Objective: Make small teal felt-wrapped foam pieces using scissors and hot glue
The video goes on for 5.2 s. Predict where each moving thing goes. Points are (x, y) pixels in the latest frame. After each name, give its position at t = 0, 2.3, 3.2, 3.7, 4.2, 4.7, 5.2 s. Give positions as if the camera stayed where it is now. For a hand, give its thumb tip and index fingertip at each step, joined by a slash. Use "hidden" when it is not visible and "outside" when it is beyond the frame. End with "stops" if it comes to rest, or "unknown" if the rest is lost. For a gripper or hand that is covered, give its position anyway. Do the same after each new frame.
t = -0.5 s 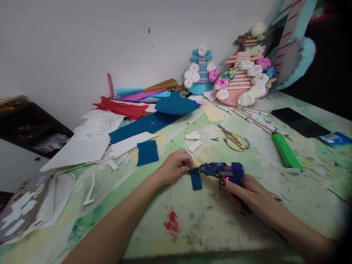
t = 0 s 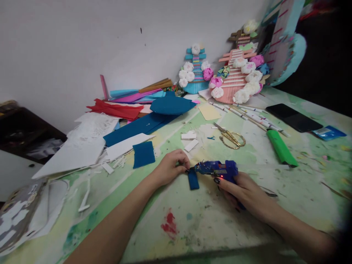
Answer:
blue hot glue gun: (221, 171) (334, 169) stops
small teal felt-wrapped foam piece: (193, 180) (193, 178) (198, 174) (197, 171) (195, 170) stops
left hand: (182, 169)/(188, 170) (182, 171)/(189, 170) (184, 170)/(190, 171) (187, 170)/(191, 170) (187, 169)/(190, 168) (188, 169)/(190, 169) (188, 168)/(193, 165)

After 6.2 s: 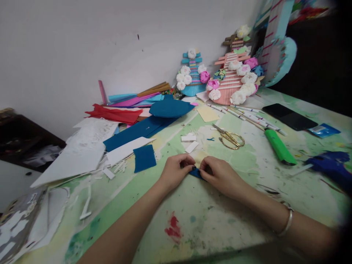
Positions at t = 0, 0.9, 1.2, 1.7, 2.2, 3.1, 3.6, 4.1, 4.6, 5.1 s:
small teal felt-wrapped foam piece: (196, 172) (197, 166) (196, 164) (197, 159) (197, 160) (200, 167) (200, 167) (198, 166) (197, 160) (197, 158)
left hand: (192, 167)/(195, 165) (187, 160)/(194, 161) (188, 157)/(193, 160) (192, 158)/(190, 157) (182, 150)/(185, 155) (200, 170)/(205, 160) (199, 170)/(206, 162) (200, 171)/(204, 158) (198, 166)/(198, 157) (196, 162)/(194, 157)
right hand: (202, 170)/(202, 173) (200, 171)/(194, 160) (195, 167)/(190, 160) (193, 160)/(192, 159) (199, 162)/(195, 158) (196, 164)/(199, 169) (199, 162)/(200, 171) (202, 163)/(198, 165) (199, 164)/(198, 161) (200, 163)/(198, 159)

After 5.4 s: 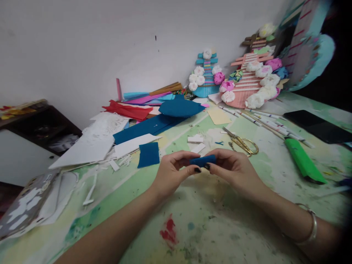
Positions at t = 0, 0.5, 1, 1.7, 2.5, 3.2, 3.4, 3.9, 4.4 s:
small teal felt-wrapped foam piece: (202, 160) (199, 161) (198, 162) (192, 155) (190, 157) (193, 158) (193, 158) (191, 157) (190, 156)
gold scissors: (241, 142) (241, 142) (241, 142) (238, 140) (231, 140) (217, 170) stops
left hand: (202, 167)/(201, 159) (202, 168)/(198, 163) (200, 169)/(202, 164) (201, 161)/(198, 156) (197, 157)/(203, 160) (199, 161)/(201, 165) (199, 161)/(201, 166) (198, 159)/(199, 167) (196, 158)/(197, 166)
right hand: (206, 165)/(203, 163) (207, 166)/(203, 167) (207, 165)/(204, 163) (246, 141)/(248, 141) (231, 149)/(227, 135) (208, 187)/(216, 174) (207, 187)/(216, 175) (206, 187)/(212, 175) (206, 185)/(215, 178)

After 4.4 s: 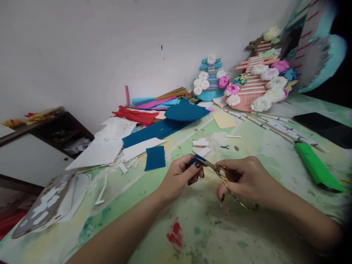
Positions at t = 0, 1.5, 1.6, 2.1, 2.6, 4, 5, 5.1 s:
small teal felt-wrapped foam piece: (195, 161) (193, 165) (195, 166) (195, 167) (199, 165) (197, 165) (207, 173) (207, 172)
gold scissors: (222, 172) (223, 174) (226, 172) (227, 172) (223, 174) (227, 172) (239, 152) (239, 152)
left hand: (202, 162)/(202, 170) (208, 175)/(206, 167) (208, 177)/(207, 169) (204, 171)/(209, 169) (205, 169)/(208, 175) (202, 165)/(210, 169) (208, 174)/(206, 170) (208, 174)/(205, 171)
right hand: (212, 190)/(220, 183) (213, 186)/(219, 173) (213, 184)/(221, 170) (214, 186)/(219, 169) (212, 188)/(216, 176) (212, 177)/(226, 177) (212, 176)/(215, 175) (212, 175)/(215, 174)

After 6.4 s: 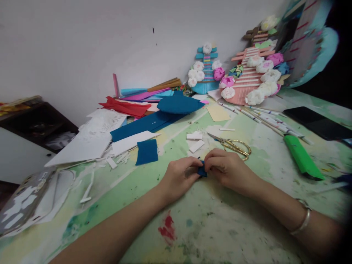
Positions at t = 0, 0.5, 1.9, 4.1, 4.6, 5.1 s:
small teal felt-wrapped foam piece: (202, 169) (203, 172) (205, 178) (205, 168) (217, 177) (217, 181)
left hand: (199, 174)/(205, 167) (199, 167)/(198, 163) (183, 150)/(182, 160) (201, 171)/(203, 160) (204, 182)/(222, 180) (207, 184)/(216, 180)
right hand: (216, 167)/(206, 174) (207, 183)/(200, 163) (212, 165)/(205, 159) unknown

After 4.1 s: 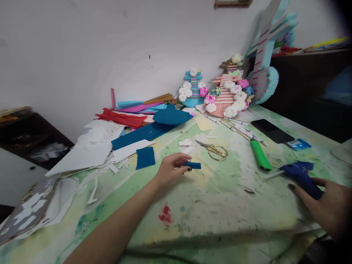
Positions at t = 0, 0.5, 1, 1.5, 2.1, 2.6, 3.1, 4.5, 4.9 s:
blue hot glue gun: hidden hidden hidden (254, 209) (251, 207) (254, 207) (273, 208) (243, 194) (240, 201)
small teal felt-wrapped foam piece: (193, 166) (199, 168) (199, 171) (200, 174) (200, 175) (200, 174) (202, 175) (208, 185) (207, 185)
left hand: (190, 168)/(191, 160) (191, 173)/(202, 169) (193, 174)/(198, 170) (194, 176)/(199, 173) (195, 179)/(200, 175) (195, 178)/(199, 174) (200, 181)/(199, 174) (205, 190)/(205, 184) (204, 191)/(205, 184)

